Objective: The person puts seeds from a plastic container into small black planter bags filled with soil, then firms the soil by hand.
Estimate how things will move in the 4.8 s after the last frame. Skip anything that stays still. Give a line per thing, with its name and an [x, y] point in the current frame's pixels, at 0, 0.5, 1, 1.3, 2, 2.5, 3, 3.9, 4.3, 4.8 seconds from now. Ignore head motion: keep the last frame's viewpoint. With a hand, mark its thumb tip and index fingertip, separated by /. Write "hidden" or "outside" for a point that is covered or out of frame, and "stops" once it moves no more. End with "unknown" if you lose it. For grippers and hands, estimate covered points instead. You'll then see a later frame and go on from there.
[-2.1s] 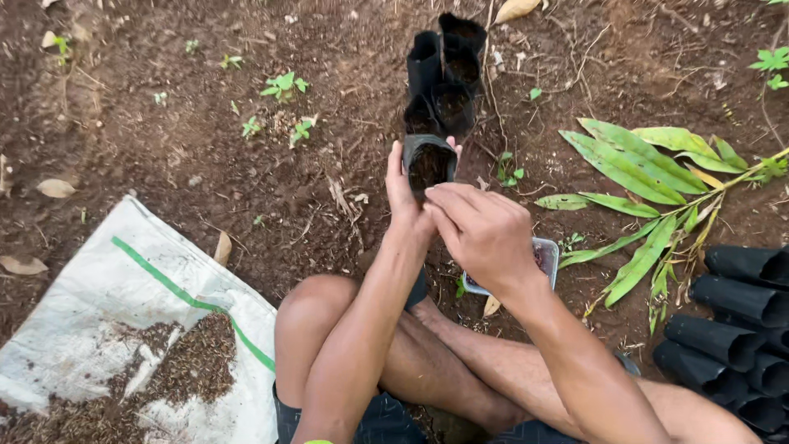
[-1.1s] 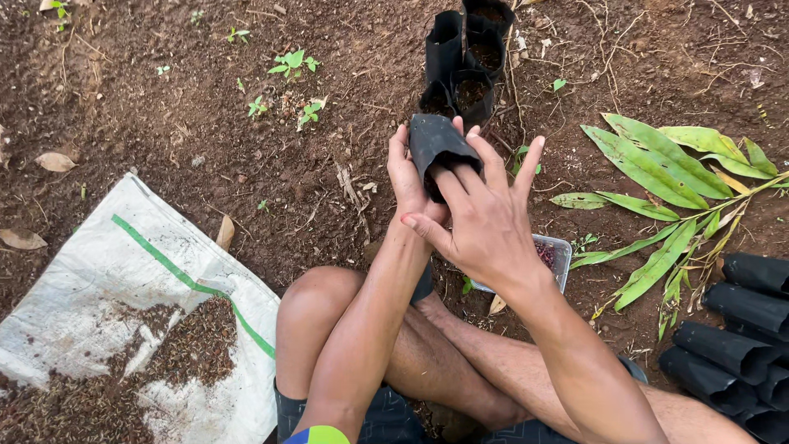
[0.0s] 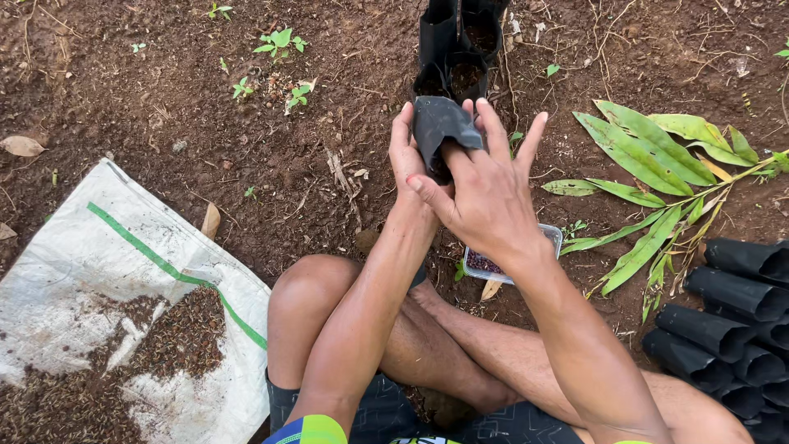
black planter bag with soil: [444, 131] [446, 130] [446, 132] [449, 131] [444, 134] [435, 136] [435, 135] [448, 139] [470, 150] [502, 175]
left hand: [408, 105]/[452, 106] [412, 101]/[453, 105] [409, 100]/[451, 104] [410, 101]/[452, 103] [400, 104]/[439, 93] [398, 108]/[434, 97] [397, 108]/[435, 96] [409, 108]/[442, 99] [438, 114]/[465, 115] [479, 140]/[497, 148]
right hand: [413, 179]/[441, 150] [409, 184]/[441, 135] [408, 193]/[438, 137] [410, 197]/[441, 149] [560, 207]/[560, 196] [507, 258]/[509, 240] [507, 255]/[507, 246] [522, 252]/[516, 245] [524, 255]/[517, 251] [564, 214]/[560, 211]

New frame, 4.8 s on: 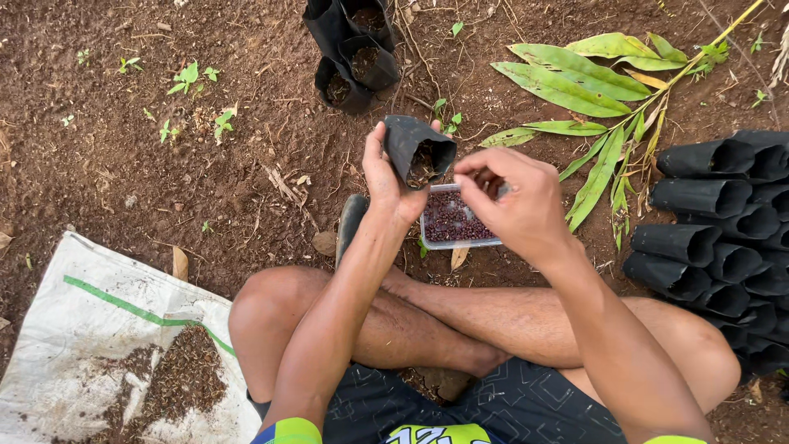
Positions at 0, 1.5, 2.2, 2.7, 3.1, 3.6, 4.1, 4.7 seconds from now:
black planter bag with soil: [418, 150] [578, 195] [700, 202] [665, 205] [688, 213] [682, 212] [686, 213] [678, 214]
left hand: [383, 123]/[407, 126] [549, 175]/[565, 190] [651, 186]/[645, 186] [653, 209]/[645, 196] [688, 210]/[665, 211] [700, 221]/[684, 241] [713, 226]/[686, 243] [718, 226]/[680, 240]
right hand: [463, 174]/[456, 171] [651, 213]/[645, 211] [739, 222]/[745, 197] [693, 209]/[703, 199] [747, 220]/[739, 211] [724, 213]/[718, 216] [723, 218]/[722, 218] [756, 213]/[752, 209]

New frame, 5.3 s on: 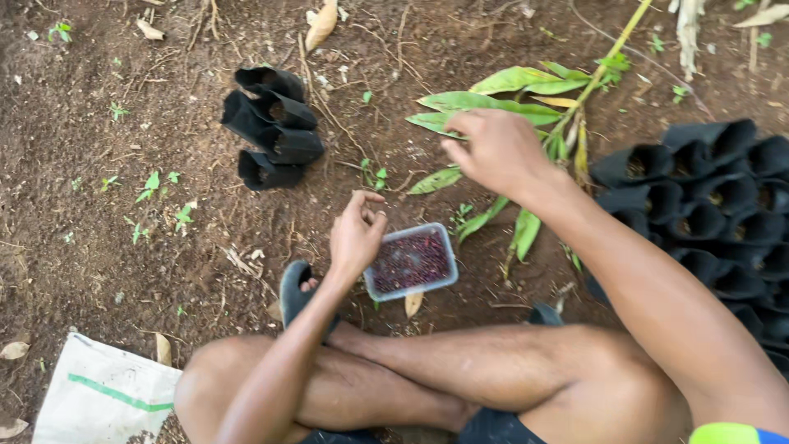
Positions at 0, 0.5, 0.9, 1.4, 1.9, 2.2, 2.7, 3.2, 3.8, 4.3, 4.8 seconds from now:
black planter bag with soil: [270, 83] [260, 81] [301, 76] [397, 212] [380, 215] [374, 207] [375, 212] [381, 210] [402, 189] stops
left hand: [381, 215]/[382, 202] [372, 206]/[380, 191] [341, 175]/[363, 167] [370, 184]/[397, 188] [352, 185]/[384, 186] [349, 186]/[377, 184] [354, 186]/[383, 185] [356, 182]/[388, 183] [380, 161]/[415, 164] [380, 163]/[409, 165] [376, 161]/[406, 163]
right hand: [449, 143]/[447, 133] [290, 67]/[277, 74] [322, 67]/[336, 82] [387, 231]/[381, 219] [380, 214]/[378, 203] [360, 242]/[361, 224] [358, 248]/[364, 228] [365, 246]/[367, 241] [373, 233]/[379, 209] [347, 235]/[385, 203] [342, 242]/[381, 219]

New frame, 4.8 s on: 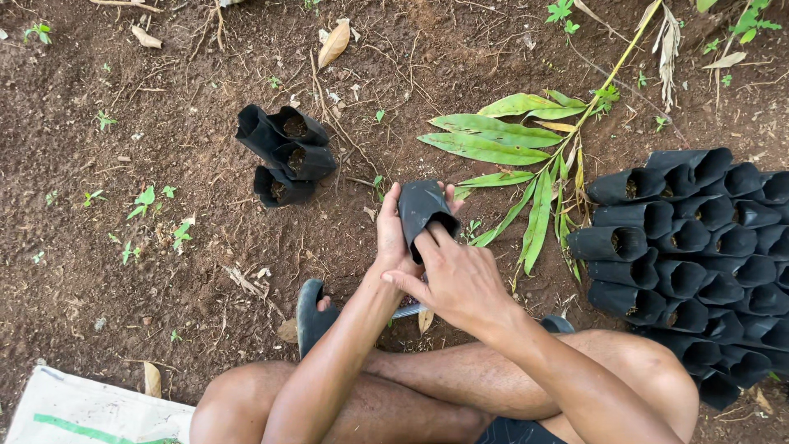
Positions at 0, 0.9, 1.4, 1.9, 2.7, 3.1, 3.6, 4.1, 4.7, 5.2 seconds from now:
black planter bag with soil: [425, 213] [427, 217] [433, 217] [411, 211] [400, 207] [400, 207] [399, 207] [427, 222] [430, 222] [443, 208]
left hand: [403, 185]/[431, 187] [406, 191]/[437, 189] [410, 193]/[441, 192] [385, 187]/[416, 183] [369, 183]/[405, 178] [369, 182]/[404, 178] [367, 183]/[400, 180] [392, 196]/[423, 196] [404, 195]/[429, 201] [409, 202]/[436, 209]
right hand: [387, 268]/[417, 243] [384, 263]/[424, 245] [394, 263]/[430, 242] [484, 206]/[475, 196] [427, 283]/[425, 287] [427, 282]/[430, 293] [430, 274]/[429, 289] [447, 228]/[439, 222] [432, 250]/[430, 237] [459, 220]/[456, 220]

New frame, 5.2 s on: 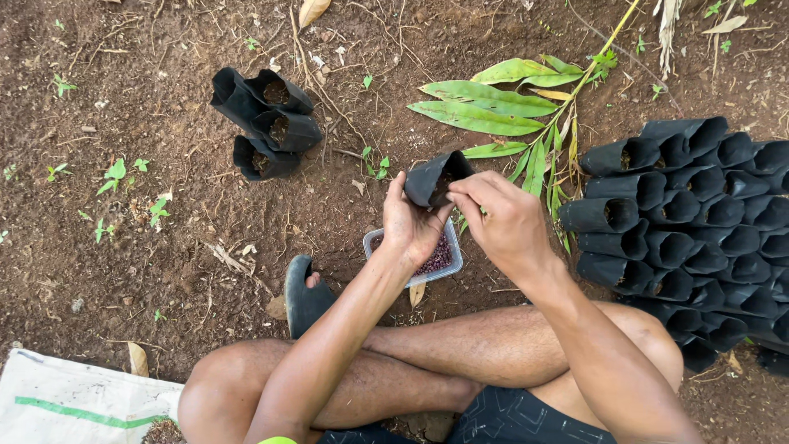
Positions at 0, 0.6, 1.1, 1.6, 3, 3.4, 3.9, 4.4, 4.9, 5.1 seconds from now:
black planter bag with soil: [436, 179] [454, 197] [463, 207] [466, 215] [734, 370] [748, 381] [758, 381] [747, 381] [750, 372] [758, 376]
left hand: [401, 173]/[428, 180] [419, 182]/[442, 186] [421, 195]/[450, 200] [447, 199]/[475, 200] outside [777, 378]/[775, 371] [752, 402]/[762, 401] [729, 382]/[720, 382] [733, 379]/[726, 380] [736, 380]/[731, 383]
right hand: [455, 191]/[451, 191] [470, 201]/[465, 204] [486, 226]/[478, 226] [481, 209]/[475, 218] [729, 382]/[726, 375] [744, 386]/[757, 379] [720, 387]/[730, 387] [733, 387]/[733, 381] [741, 374]/[739, 365] [771, 385]/[769, 380]

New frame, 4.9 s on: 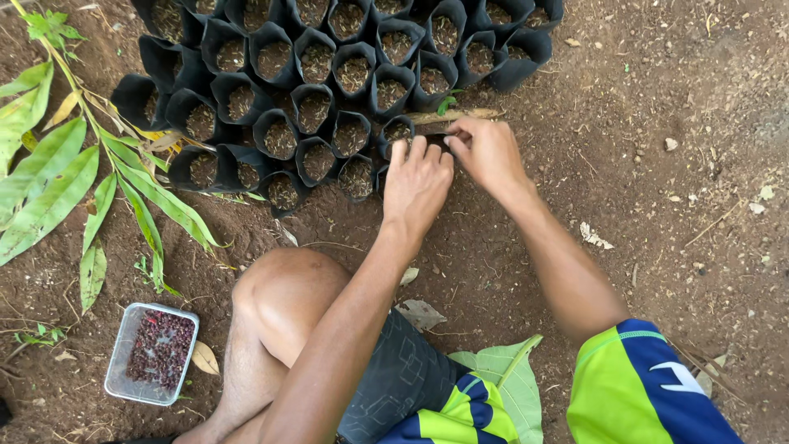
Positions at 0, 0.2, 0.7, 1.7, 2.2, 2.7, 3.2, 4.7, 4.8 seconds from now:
left hand: [436, 163]/[438, 166] [435, 165]/[438, 168] [367, 86]/[376, 71] [311, 68]/[309, 44] [269, 78]/[260, 57] [246, 84]/[232, 47] outside outside outside
right hand: [453, 139]/[447, 133] [464, 133]/[464, 128] [422, 194]/[422, 187] [484, 151]/[484, 144] [478, 65]/[484, 75] [314, 124]/[300, 77] outside [113, 383]/[108, 370] [112, 384]/[110, 370]

